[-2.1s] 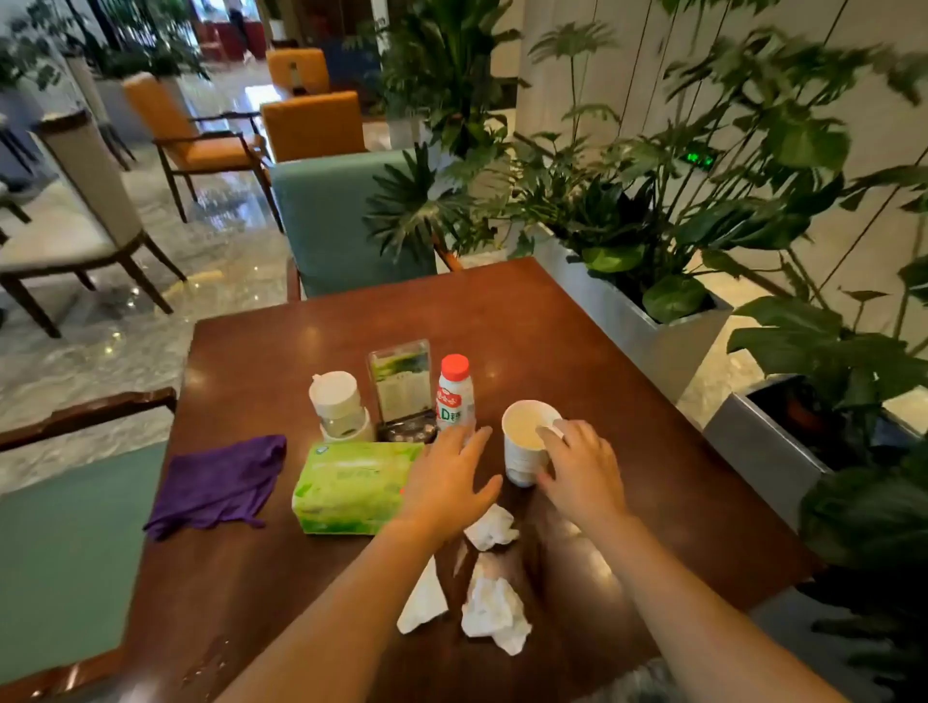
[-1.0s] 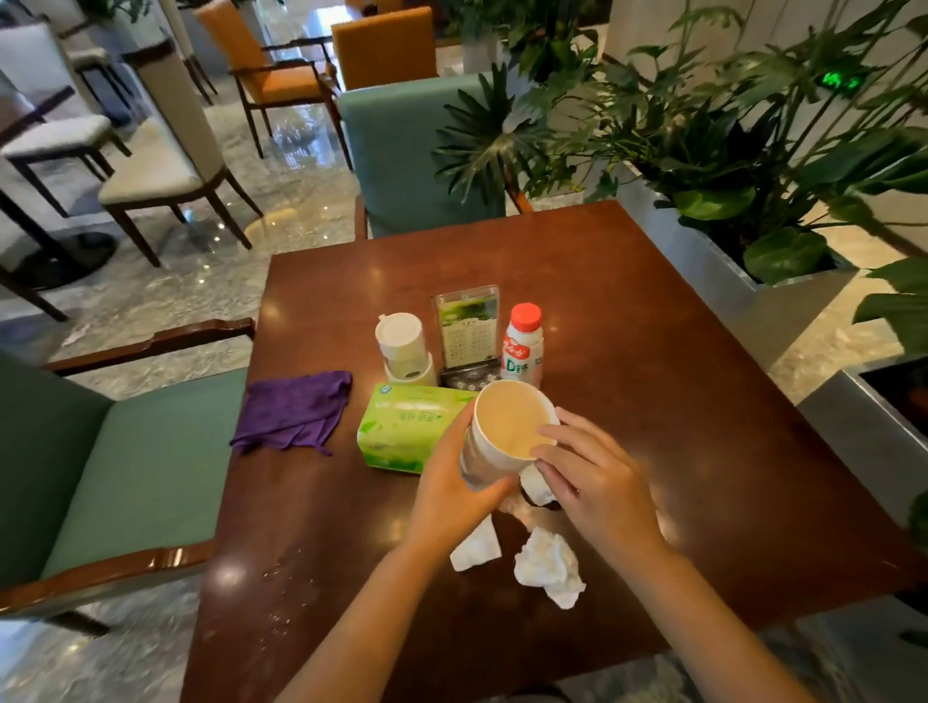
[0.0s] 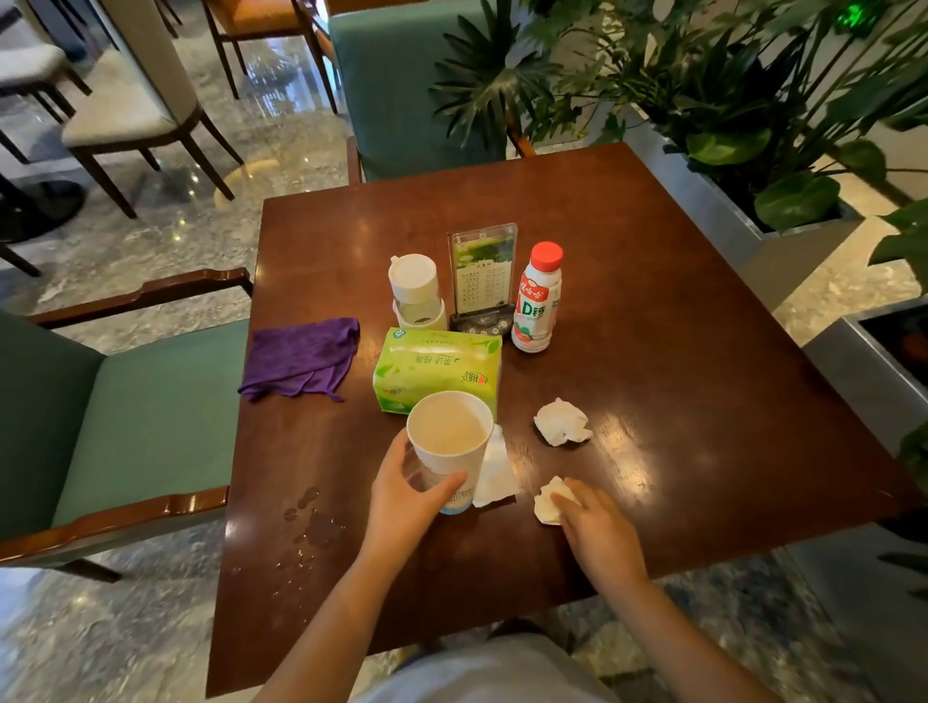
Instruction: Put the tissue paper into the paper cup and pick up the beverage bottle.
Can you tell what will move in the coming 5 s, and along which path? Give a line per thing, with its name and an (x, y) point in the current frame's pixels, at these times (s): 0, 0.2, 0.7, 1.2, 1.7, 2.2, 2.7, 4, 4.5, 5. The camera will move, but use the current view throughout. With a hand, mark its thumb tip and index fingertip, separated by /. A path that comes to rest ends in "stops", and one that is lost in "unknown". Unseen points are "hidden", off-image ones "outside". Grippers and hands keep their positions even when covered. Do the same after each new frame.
white paper cup: (450, 445) (448, 448) (444, 437) (420, 449) (395, 456) (415, 449) (420, 459) (447, 463) (441, 448) (443, 439)
large crumpled white tissue: (552, 502) (561, 483) (440, 426) (423, 456) (402, 462) (422, 456) hidden hidden hidden hidden
flat white tissue: (494, 471) (494, 471) (494, 471) (494, 471) (486, 466) (468, 389) (436, 414) (451, 450) hidden hidden
small crumpled white tissue: (561, 422) (561, 422) (561, 422) (561, 422) (561, 422) (561, 422) (561, 422) (546, 427) (452, 425) (450, 418)
left hand: (461, 480)/(426, 422) (460, 483)/(423, 423) (472, 475)/(435, 415) (442, 482)/(403, 426) (415, 489)/(374, 438) (445, 475)/(403, 420) (458, 473)/(422, 414) (471, 497)/(424, 436) (475, 472)/(432, 419) (471, 466)/(433, 409)
right hand: (565, 510)/(553, 488) (573, 475)/(566, 461) (460, 445)/(455, 436) (497, 452)/(493, 430) (500, 484)/(487, 470) (480, 414)/(464, 393) (438, 474)/(426, 442) (552, 428)/(543, 406) (459, 454)/(448, 436) (470, 453)/(457, 447)

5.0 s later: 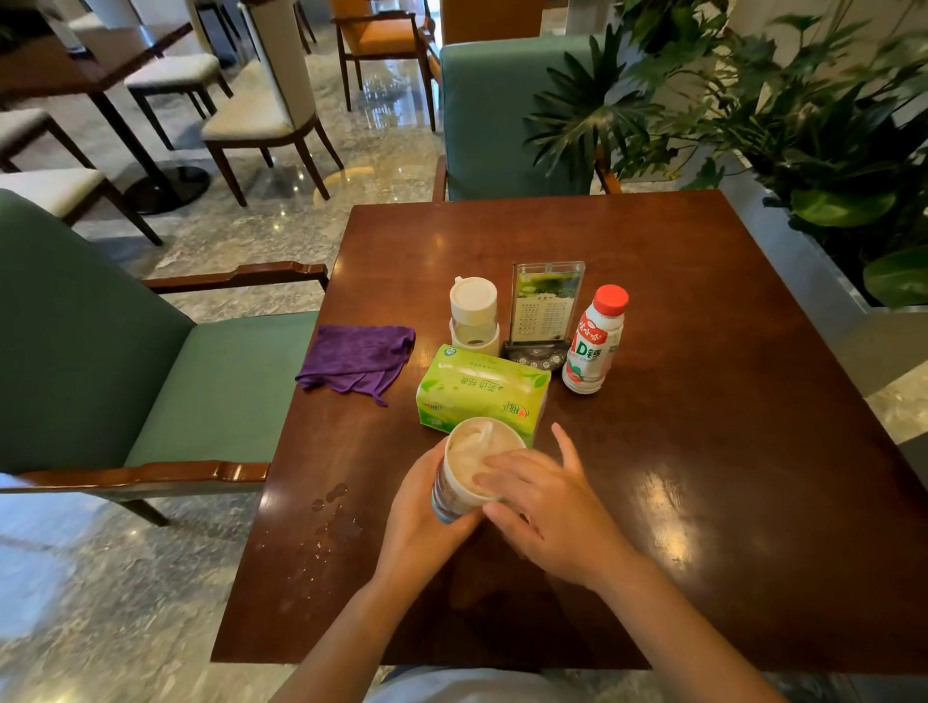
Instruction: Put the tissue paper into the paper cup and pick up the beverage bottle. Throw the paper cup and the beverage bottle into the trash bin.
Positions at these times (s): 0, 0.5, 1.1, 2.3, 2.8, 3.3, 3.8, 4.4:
white paper cup: (470, 467) (486, 448) (448, 444) outside (173, 584) (271, 581) (264, 570) hidden
small crumpled white tissue: (480, 448) (496, 426) (455, 424) outside (156, 574) (265, 573) hidden hidden
red-capped beverage bottle: (594, 341) (590, 347) (605, 372) (43, 597) (217, 595) (298, 592) (268, 596) hidden
left hand: (493, 500)/(466, 435) (505, 485)/(464, 422) (467, 483)/(422, 421) (40, 637)/outside (195, 606)/(175, 580) (284, 591)/(276, 569) (263, 600)/(263, 591) (50, 568)/(52, 561)
right hand: (493, 489)/(482, 477) (597, 329)/(601, 277) (615, 363)/(601, 321) (15, 607)/(25, 561) (212, 600)/(213, 575) (292, 604)/(292, 586) (279, 604)/(288, 582) (48, 570)/(74, 547)

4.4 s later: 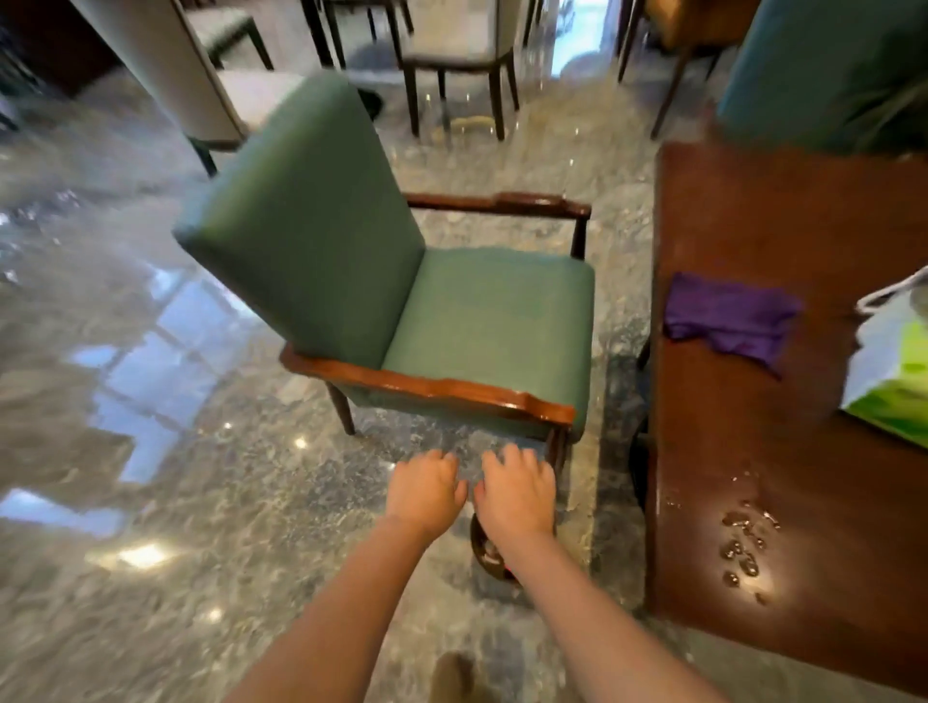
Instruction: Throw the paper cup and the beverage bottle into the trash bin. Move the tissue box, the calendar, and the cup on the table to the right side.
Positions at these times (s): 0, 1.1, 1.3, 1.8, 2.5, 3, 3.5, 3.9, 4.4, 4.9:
green tissue box: (890, 370) (890, 370) (890, 370) (890, 370) (908, 395) outside outside outside outside outside
left hand: (471, 470)/(457, 462) (923, 501)/(892, 461) outside outside outside outside outside outside outside outside
right hand: (479, 473)/(489, 455) outside outside outside outside outside outside outside outside outside

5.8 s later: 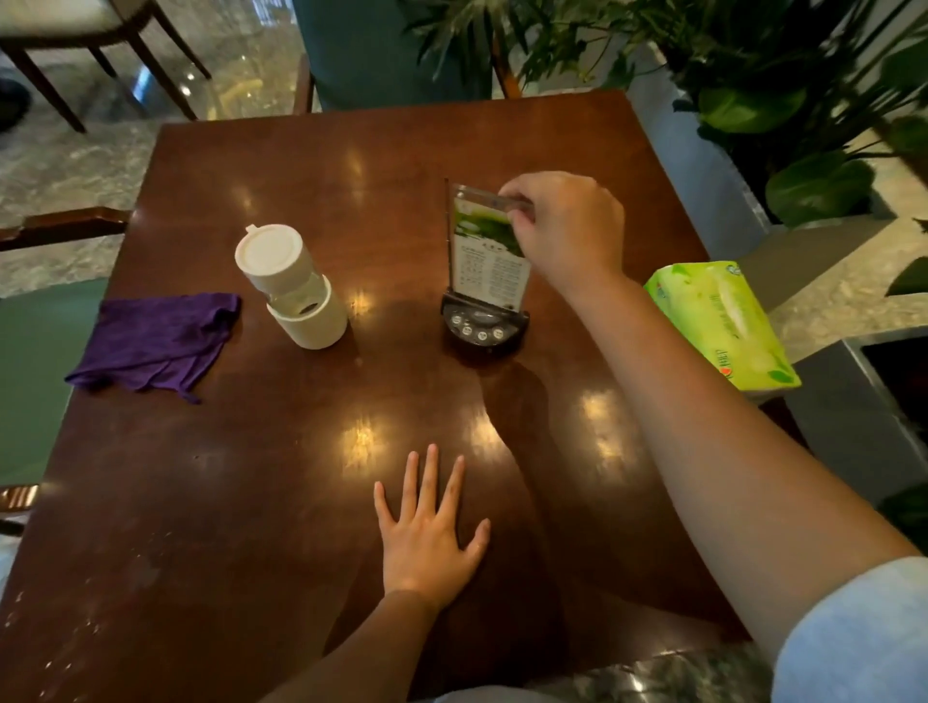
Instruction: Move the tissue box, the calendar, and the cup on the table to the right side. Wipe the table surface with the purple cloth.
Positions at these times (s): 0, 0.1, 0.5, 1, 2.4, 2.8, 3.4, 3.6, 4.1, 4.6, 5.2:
acrylic calendar stand: (489, 268) (540, 267) (621, 275) stops
white lidded glass tumbler: (291, 287) (291, 287) (291, 287) (291, 287) (297, 291) (389, 314) (621, 345) (632, 367) (625, 363) (615, 371) (615, 371)
left hand: (485, 516)/(456, 453) (484, 517)/(455, 453) (484, 518)/(454, 456) (484, 516)/(454, 453) (488, 522)/(455, 459) (484, 518)/(454, 455) (484, 515)/(455, 453) (483, 517)/(455, 453) (484, 515)/(454, 452) (449, 493)/(434, 452) (144, 462)/(143, 445)
right hand: (522, 200)/(506, 188) (569, 203)/(556, 190) (669, 221)/(657, 205) (636, 274)/(674, 209) (293, 300)/(266, 260) (395, 321)/(379, 283) (632, 351)/(634, 319) (643, 373)/(648, 344) (635, 377)/(639, 333) (506, 451)/(489, 417) (212, 430)/(204, 402)

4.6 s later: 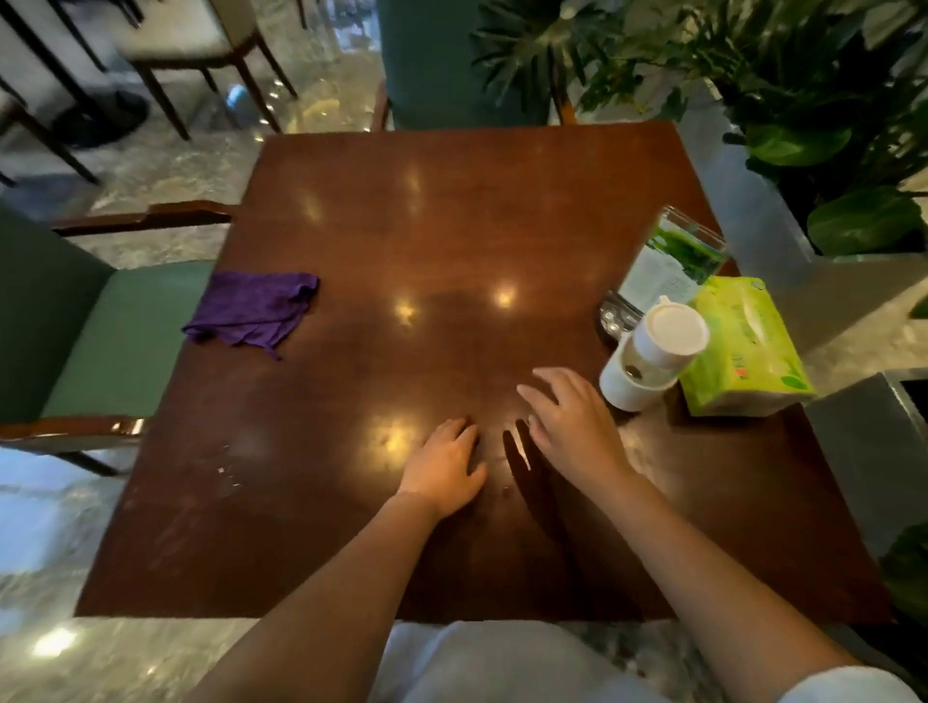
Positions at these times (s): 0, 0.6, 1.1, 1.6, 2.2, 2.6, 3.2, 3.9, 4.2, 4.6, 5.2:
purple cloth: (254, 307) (254, 307) (250, 297) (267, 308) (330, 385) (363, 479) (405, 414) (521, 486) (454, 498) (348, 481) (349, 471)
left hand: (482, 451)/(472, 418) (249, 389)/(248, 378) (233, 306)/(234, 288) (244, 316)/(248, 297) (306, 385)/(317, 379) (329, 500)/(342, 473) (397, 420)/(400, 379) (503, 500)/(530, 462) (415, 500)/(452, 476) (273, 425)/(309, 393) (225, 377)/(248, 347)
right hand: (535, 418)/(523, 387) (302, 371)/(297, 349) (258, 302)/(262, 274) (272, 315)/(277, 297) (346, 392)/(347, 379) (360, 503)/(376, 474) (417, 422)/(417, 382) (519, 509)/(545, 472) (423, 520)/(465, 491) (340, 499)/(356, 448) (314, 462)/(347, 427)

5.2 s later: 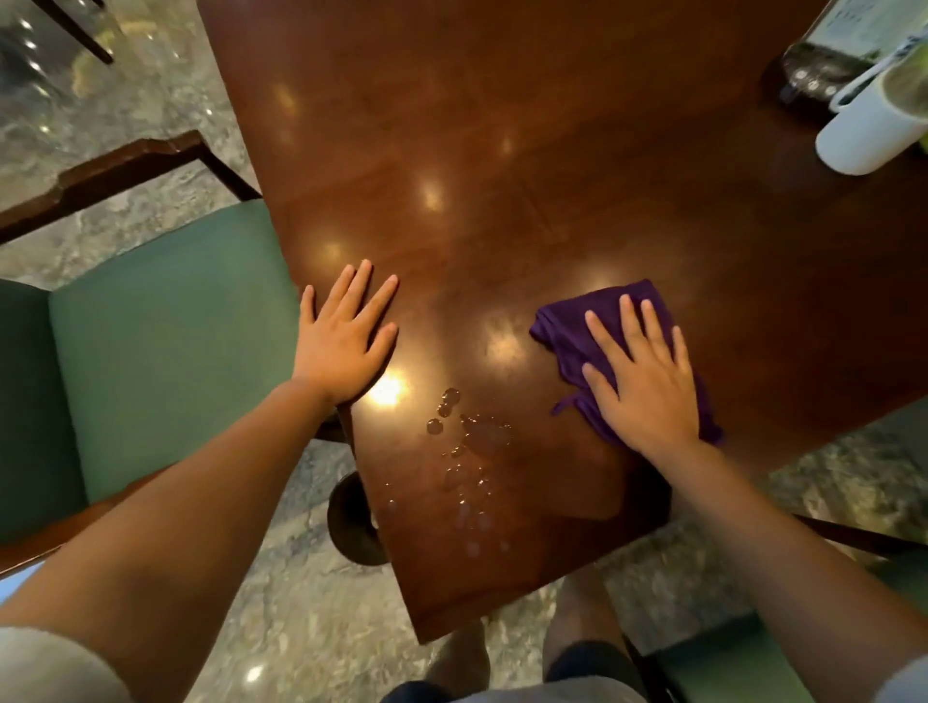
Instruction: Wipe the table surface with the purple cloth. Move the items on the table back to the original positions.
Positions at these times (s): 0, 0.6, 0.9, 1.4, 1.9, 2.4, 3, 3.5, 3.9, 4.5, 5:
purple cloth: (616, 358) (425, 505) (417, 562) (375, 632) (426, 427) (419, 436) (414, 456) (397, 352) (345, 191) (359, 212) (375, 191)
left hand: (393, 320)/(392, 276) (395, 317)/(395, 275) (395, 318)/(395, 273) (394, 317)/(392, 273) (393, 317)/(391, 273) (380, 341)/(365, 297) (414, 486)/(400, 439) (377, 350)/(368, 318) (318, 189)/(306, 161) (350, 227)/(342, 217) (385, 207)/(361, 197)
right hand: (580, 363)/(588, 311) (412, 536)/(386, 479) (395, 602)/(367, 550) (387, 595)/(352, 592) (390, 451)/(405, 388) (429, 450)/(418, 390) (446, 467)/(431, 438) (414, 323)/(396, 311) (361, 156)/(342, 153) (380, 204)/(376, 208) (428, 181)/(423, 167)

